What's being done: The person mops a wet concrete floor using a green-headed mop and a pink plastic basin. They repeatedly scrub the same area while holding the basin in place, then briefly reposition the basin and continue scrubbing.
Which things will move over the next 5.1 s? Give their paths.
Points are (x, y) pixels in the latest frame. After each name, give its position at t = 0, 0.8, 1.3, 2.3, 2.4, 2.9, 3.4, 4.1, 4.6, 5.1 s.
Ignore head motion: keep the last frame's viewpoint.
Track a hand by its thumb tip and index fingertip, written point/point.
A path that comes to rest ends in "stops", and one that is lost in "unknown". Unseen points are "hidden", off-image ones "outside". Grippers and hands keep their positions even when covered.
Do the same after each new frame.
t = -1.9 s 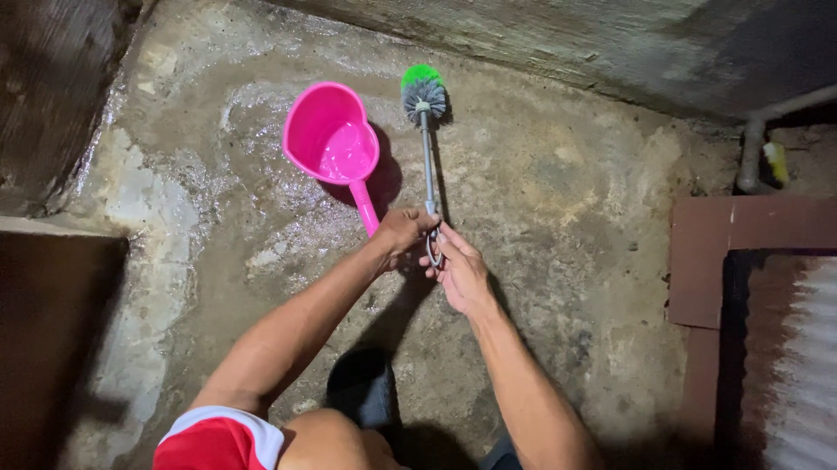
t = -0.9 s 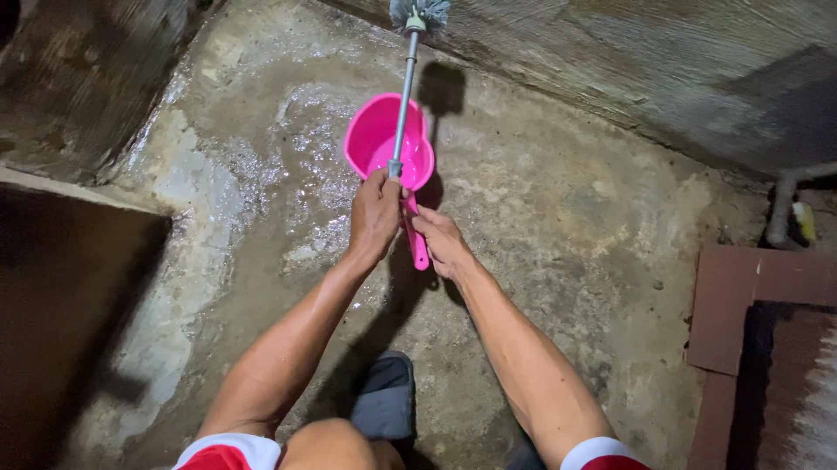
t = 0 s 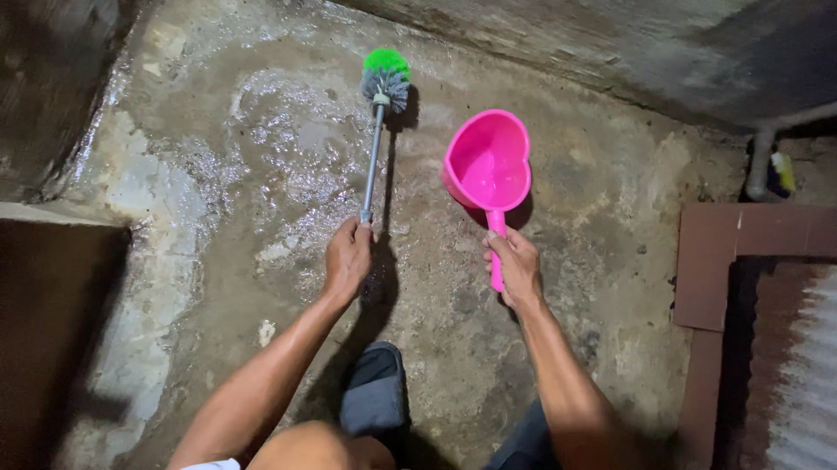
green and gray long-handled brush: (377, 137) (382, 149) (409, 124) (386, 180) (383, 189) (381, 123) (391, 129) (393, 140) (385, 156) (398, 113)
left hand: (362, 230)/(374, 234) (363, 235)/(360, 224) (382, 209)/(380, 192) (365, 267)/(365, 251) (362, 276)/(359, 258) (367, 207)/(362, 196) (372, 211)/(368, 197) (370, 223)/(369, 207) (359, 241)/(357, 227) (377, 199)/(376, 182)
right hand: (489, 234)/(495, 228) (438, 173)/(482, 128) (442, 170)/(473, 131) (440, 173)/(466, 130) stops

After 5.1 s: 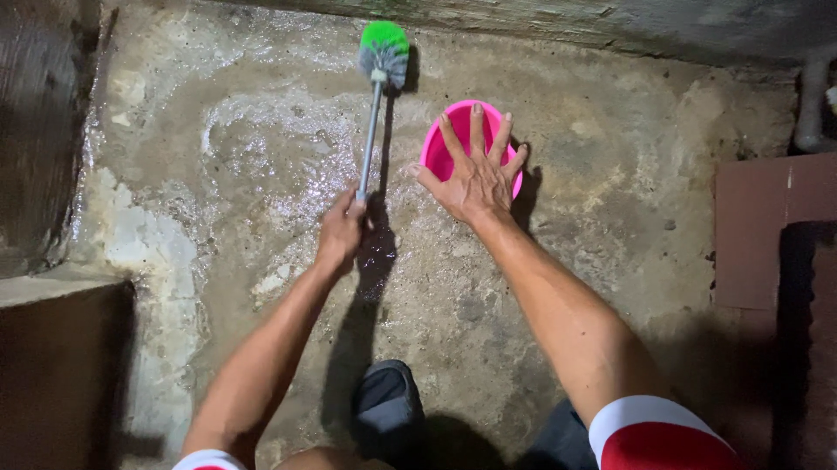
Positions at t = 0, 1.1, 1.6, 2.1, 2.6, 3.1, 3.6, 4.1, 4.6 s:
green and gray long-handled brush: (374, 112) (369, 159) (375, 153) (380, 109) (370, 169) (360, 146) (356, 104) (357, 166) (352, 157)
left hand: (366, 208)/(364, 188) (350, 258)/(352, 239) (358, 245)/(358, 229) (364, 203)/(366, 186) (360, 262)/(357, 242) (349, 243)/(347, 224) (349, 197)/(347, 179) (351, 264)/(351, 247) (349, 251)/(352, 233)

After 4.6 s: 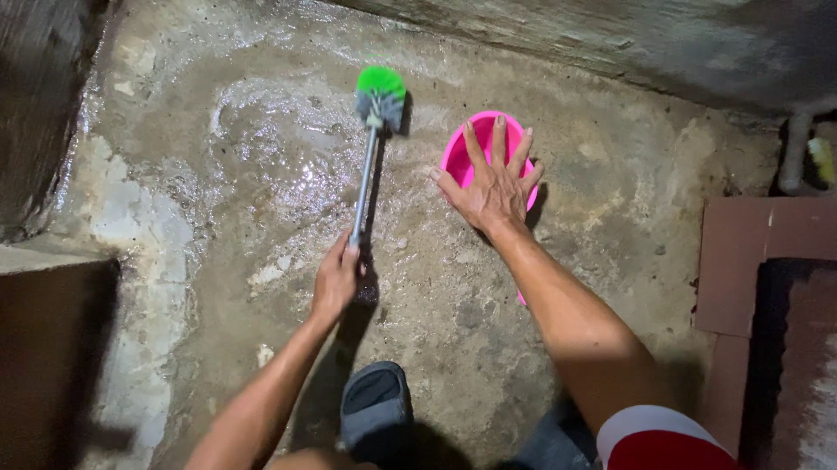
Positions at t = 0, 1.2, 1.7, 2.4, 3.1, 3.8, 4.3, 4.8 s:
green and gray long-handled brush: (369, 154) (358, 110) (350, 166) (340, 184) (333, 167) (330, 166) (328, 110) (327, 186)
pink plastic water dipper: (489, 166) (482, 169) (453, 181) (463, 163) (450, 157) (445, 171) stops
left hand: (358, 248)/(360, 230) (353, 201)/(351, 182) (331, 260)/(337, 237) (321, 281)/(323, 258) (311, 259)/(308, 240) (315, 258)/(319, 239) (330, 195)/(334, 176) (310, 281)/(315, 263)
right hand: (439, 176)/(468, 128) (434, 187)/(467, 129) (407, 205)/(436, 139) (417, 200)/(432, 129) (402, 194)/(414, 130) (394, 204)/(407, 142) stops

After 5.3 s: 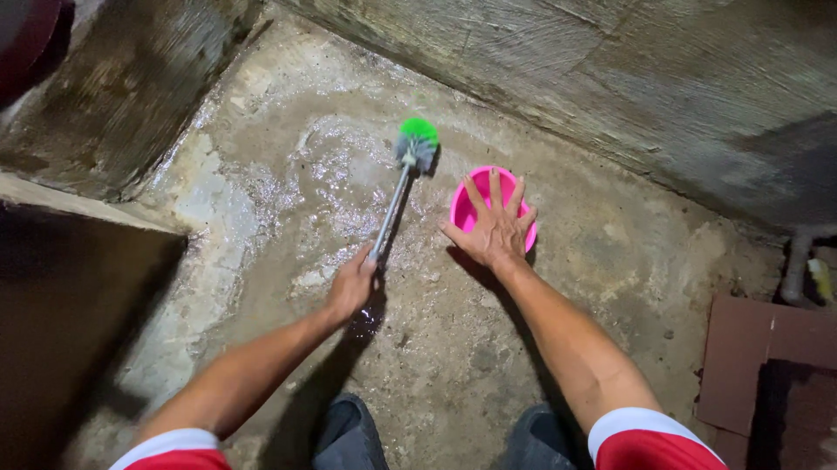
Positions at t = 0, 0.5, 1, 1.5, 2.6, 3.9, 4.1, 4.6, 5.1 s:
green and gray long-handled brush: (400, 188) (401, 171) (381, 214) (389, 175) (362, 202) (368, 207) (365, 198) (360, 188) (370, 160)
left hand: (377, 265)/(384, 247) (374, 243)/(379, 227) (349, 298)/(353, 279) (366, 250)/(371, 232) (341, 283)/(341, 267) (338, 286)/(341, 270) (343, 281)/(345, 263) (344, 270)/(346, 253) (353, 236)/(357, 220)

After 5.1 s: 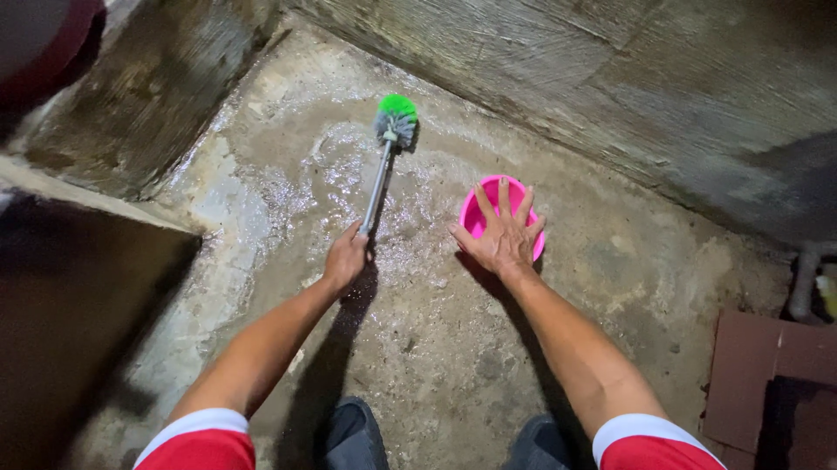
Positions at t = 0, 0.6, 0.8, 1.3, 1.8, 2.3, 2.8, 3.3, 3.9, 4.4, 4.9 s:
green and gray long-handled brush: (383, 164) (376, 191) (388, 160) (379, 190) (371, 201) (373, 170) (366, 187) (355, 216) (361, 184) (366, 159) (355, 202)
left hand: (364, 238)/(368, 223) (361, 271)/(365, 255) (371, 233)/(371, 218) (357, 268)/(358, 256) (341, 283)/(342, 267) (351, 246)/(351, 231) (345, 270)/(345, 253) (326, 299)/(327, 282) (338, 265)/(340, 252) (349, 232)/(349, 218) (330, 286)/(332, 270)

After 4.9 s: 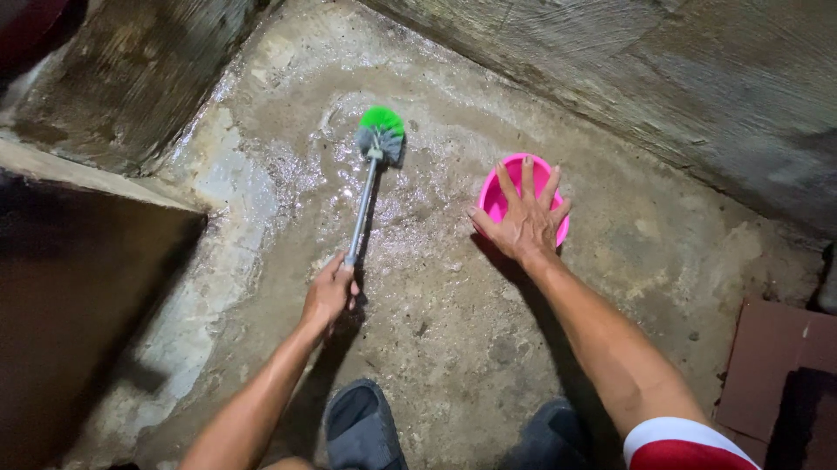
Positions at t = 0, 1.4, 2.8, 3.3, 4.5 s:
green and gray long-handled brush: (369, 183) (368, 186) (364, 196) (380, 139) (364, 185)
pink plastic water dipper: (523, 201) (523, 202) (521, 205) (519, 204) (485, 200)
left hand: (343, 271)/(344, 254) (344, 270)/(344, 255) (336, 284)/(338, 268) (364, 218)/(365, 205) (336, 268)/(337, 254)
right hand: (474, 214)/(500, 168) (474, 213)/(500, 167) (474, 213)/(501, 169) (471, 215)/(499, 168) (435, 215)/(461, 165)

